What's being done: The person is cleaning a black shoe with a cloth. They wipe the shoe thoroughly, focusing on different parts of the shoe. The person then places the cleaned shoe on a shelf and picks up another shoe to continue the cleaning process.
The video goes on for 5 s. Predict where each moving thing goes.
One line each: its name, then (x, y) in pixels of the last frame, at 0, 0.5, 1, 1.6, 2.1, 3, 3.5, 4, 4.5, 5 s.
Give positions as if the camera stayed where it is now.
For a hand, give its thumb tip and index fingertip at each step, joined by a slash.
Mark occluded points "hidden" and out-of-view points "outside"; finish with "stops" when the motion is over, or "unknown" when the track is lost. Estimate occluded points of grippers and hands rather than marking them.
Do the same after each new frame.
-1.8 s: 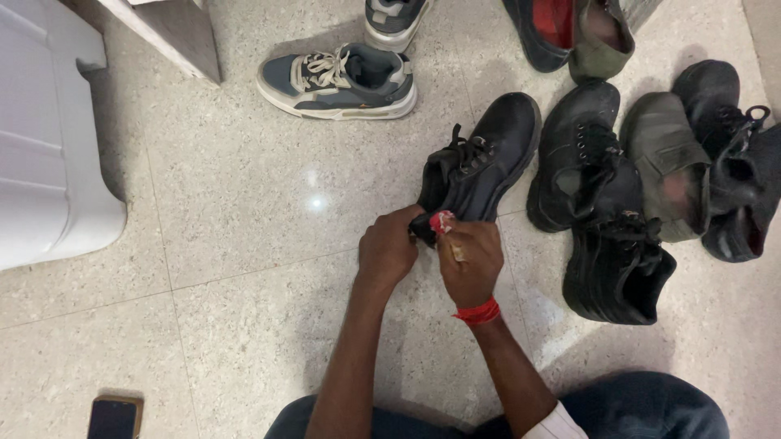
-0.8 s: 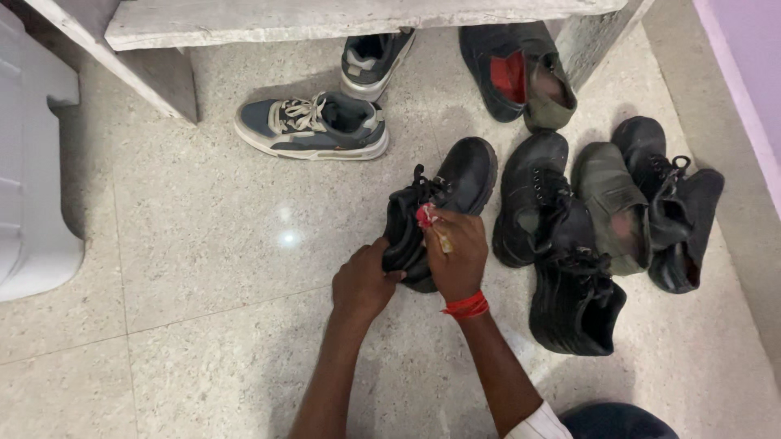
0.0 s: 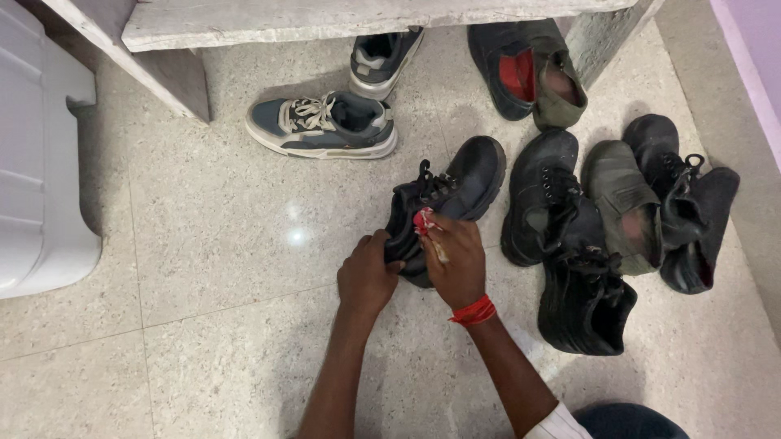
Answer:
red and white patterned cloth: (423, 222) (431, 224) (437, 228) (430, 232) (426, 218) (422, 207) (443, 201) (454, 192) (429, 208) (412, 235)
left hand: (402, 265)/(388, 241) (404, 264)/(392, 237) (405, 267)/(392, 236) (405, 262)/(395, 234) (398, 256)/(395, 227) (408, 254)/(388, 234) stops
right hand: (425, 238)/(430, 227) (433, 240)/(435, 229) (440, 247)/(440, 230) (435, 244)/(436, 231) (429, 236)/(428, 220) (428, 225)/(426, 214) (449, 212)/(445, 204) (459, 199)/(455, 195) (441, 217)/(434, 203) (420, 240)/(420, 236)

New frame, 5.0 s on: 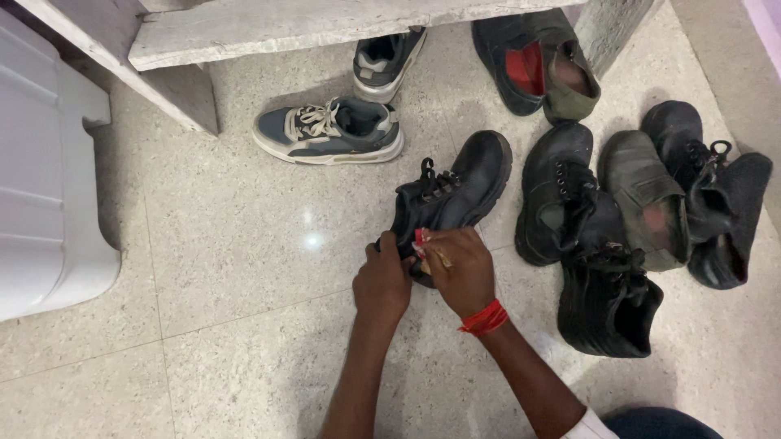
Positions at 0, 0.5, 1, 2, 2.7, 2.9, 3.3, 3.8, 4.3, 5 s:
black lace-up shoe: (451, 199) (452, 202) (458, 203) (457, 199) (427, 192) (426, 195) (425, 191) (417, 193) (414, 188) (411, 199)
red and white patterned cloth: (421, 241) (441, 228) (435, 225) (422, 248) (431, 238) (423, 255) (431, 247) (411, 256) (389, 250) (407, 244)
left hand: (412, 258)/(391, 241) (415, 260)/(397, 239) (415, 261)/(406, 246) (406, 274)/(402, 249) (422, 273)/(416, 246) (415, 272)/(405, 247) (418, 257)/(410, 233) (385, 231)/(388, 247) (375, 229)/(394, 242) (418, 266)/(388, 262)
right hand: (430, 246)/(429, 242) (444, 233)/(446, 229) (434, 242)/(437, 235) (427, 267)/(429, 252) (435, 256)/(434, 244) (421, 261)/(425, 257) (434, 259)/(441, 249) (419, 268)/(416, 264) (403, 266)/(399, 260) (419, 258)/(415, 244)

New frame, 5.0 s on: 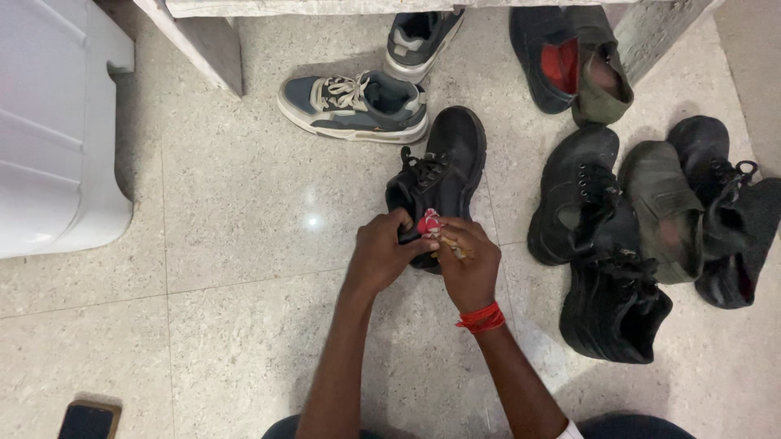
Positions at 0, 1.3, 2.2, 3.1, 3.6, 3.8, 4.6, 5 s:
black lace-up shoe: (439, 179) (444, 194) (442, 194) (443, 195) (449, 191) stops
red and white patterned cloth: (430, 224) (441, 205) (451, 205) (456, 208) (456, 225) (453, 205) (437, 220) (450, 219)
left hand: (438, 248)/(407, 240) (417, 247)/(407, 212) (419, 246)/(403, 203) (420, 247)/(407, 206) (436, 238)/(430, 215) (431, 243)/(429, 215) (432, 243)/(419, 210) (430, 240)/(424, 216)
right hand: (440, 240)/(437, 226) (448, 210)/(445, 201) (461, 218)/(459, 202) (464, 223)/(461, 203) (464, 238)/(462, 219) (459, 218)/(458, 199) (446, 232)/(444, 211) (457, 229)/(452, 211)

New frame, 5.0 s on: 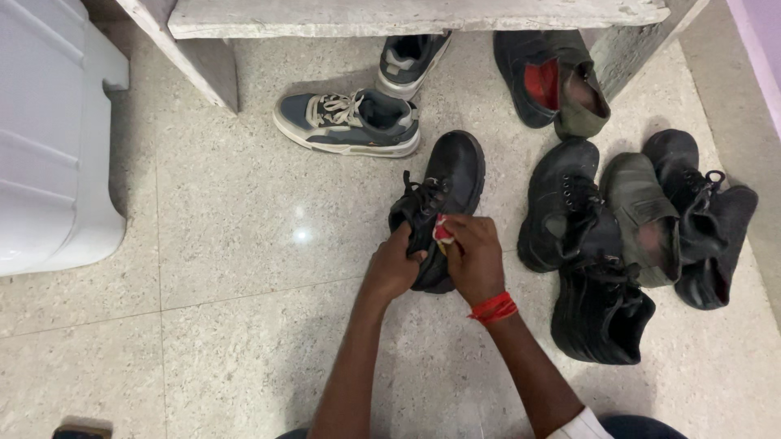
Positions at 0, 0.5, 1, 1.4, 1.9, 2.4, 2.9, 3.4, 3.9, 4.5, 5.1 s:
black lace-up shoe: (441, 202) (435, 212) (449, 211) (463, 213) (472, 213) (471, 214) (473, 210) (473, 212) (485, 222) (473, 226) (468, 212)
red and white patterned cloth: (443, 232) (473, 212) (480, 232) (490, 246) (500, 241) (503, 237) (480, 254) (493, 243) (498, 247) (503, 234) (456, 267)
left hand: (424, 253)/(417, 230) (422, 253)/(409, 227) (431, 255)/(426, 228) (447, 260)/(446, 228) (466, 269)/(446, 235) (462, 277)/(453, 253) (466, 276)/(459, 254) (459, 297)/(459, 254) (471, 279)/(452, 254) (443, 279)/(434, 258) (414, 275)/(425, 250)
right hand: (450, 241)/(445, 224) (481, 227)/(481, 209) (487, 246)/(488, 231) (494, 262)/(499, 247) (501, 260)/(506, 246) (504, 253)/(509, 239) (493, 271)/(491, 261) (496, 262)/(503, 244) (507, 272)/(503, 257) (496, 252)/(503, 240) (452, 283)/(458, 277)

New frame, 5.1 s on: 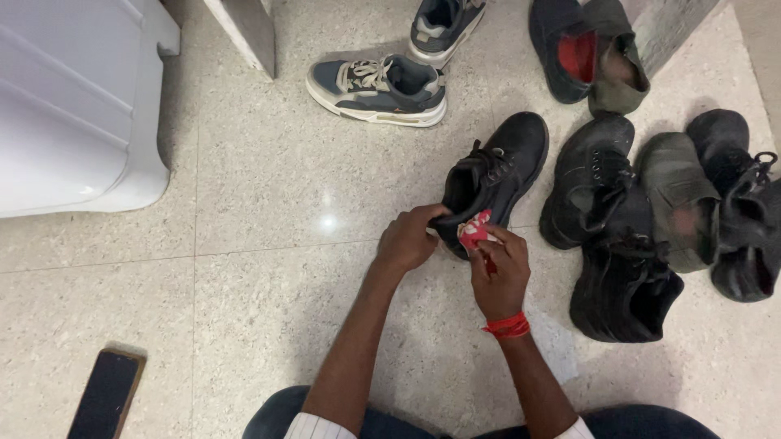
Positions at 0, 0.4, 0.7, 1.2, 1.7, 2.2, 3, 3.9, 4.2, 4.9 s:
red and white patterned cloth: (476, 232) (447, 230) (467, 222) (481, 246) (457, 233) (486, 190) (502, 185) (521, 209) (493, 227) (515, 215)
left hand: (434, 240)/(447, 216) (441, 237)/(441, 211) (444, 242)/(440, 209) (443, 249)/(445, 217) (445, 245)/(444, 217) (455, 247)/(440, 213) (453, 258)/(445, 233) (461, 257)/(453, 235) stops
right hand: (471, 248)/(477, 241) (451, 251)/(456, 247) (466, 240)/(472, 232) (483, 265)/(485, 260) (460, 252)/(465, 248) (487, 207)/(491, 198) (509, 196)/(511, 186) (519, 228)/(521, 217) (492, 247)/(496, 240) (516, 229)/(523, 225)

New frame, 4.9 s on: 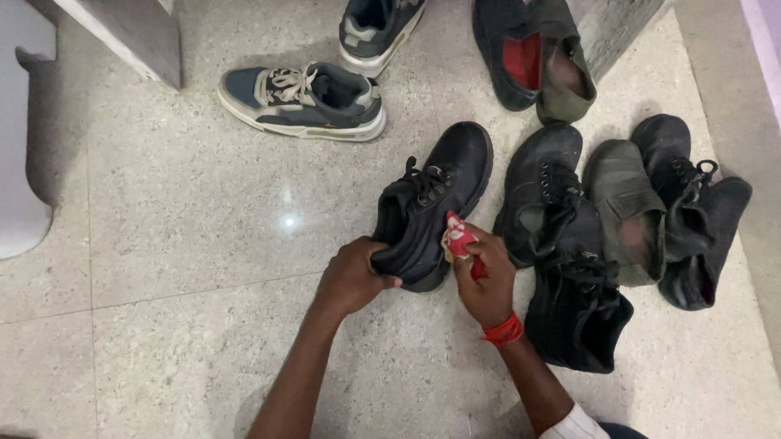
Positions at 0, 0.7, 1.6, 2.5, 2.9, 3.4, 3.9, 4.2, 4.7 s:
black lace-up shoe: (431, 205) (426, 203) (429, 201) (412, 194) (410, 183) (420, 182) (416, 184) (408, 184) (401, 183)
red and white patterned cloth: (458, 239) (476, 227) (449, 257) (406, 276) (453, 245) (452, 238) (424, 259) (453, 242) (432, 251)
left hand: (401, 285)/(392, 258) (388, 280)/(369, 240) (397, 282)/(384, 247) (387, 291)/(374, 270) (412, 268)/(395, 229) (405, 268)/(403, 243) (415, 285)/(409, 252) (399, 269)/(384, 236) (388, 241)/(367, 214)
right hand: (460, 254)/(466, 250) (469, 247)/(475, 233) (450, 269)/(456, 267) (413, 299)/(409, 293) (456, 265)/(460, 260) (454, 256)/(456, 247) (426, 280)/(429, 275) (451, 254)/(460, 250) (430, 265)/(439, 265)

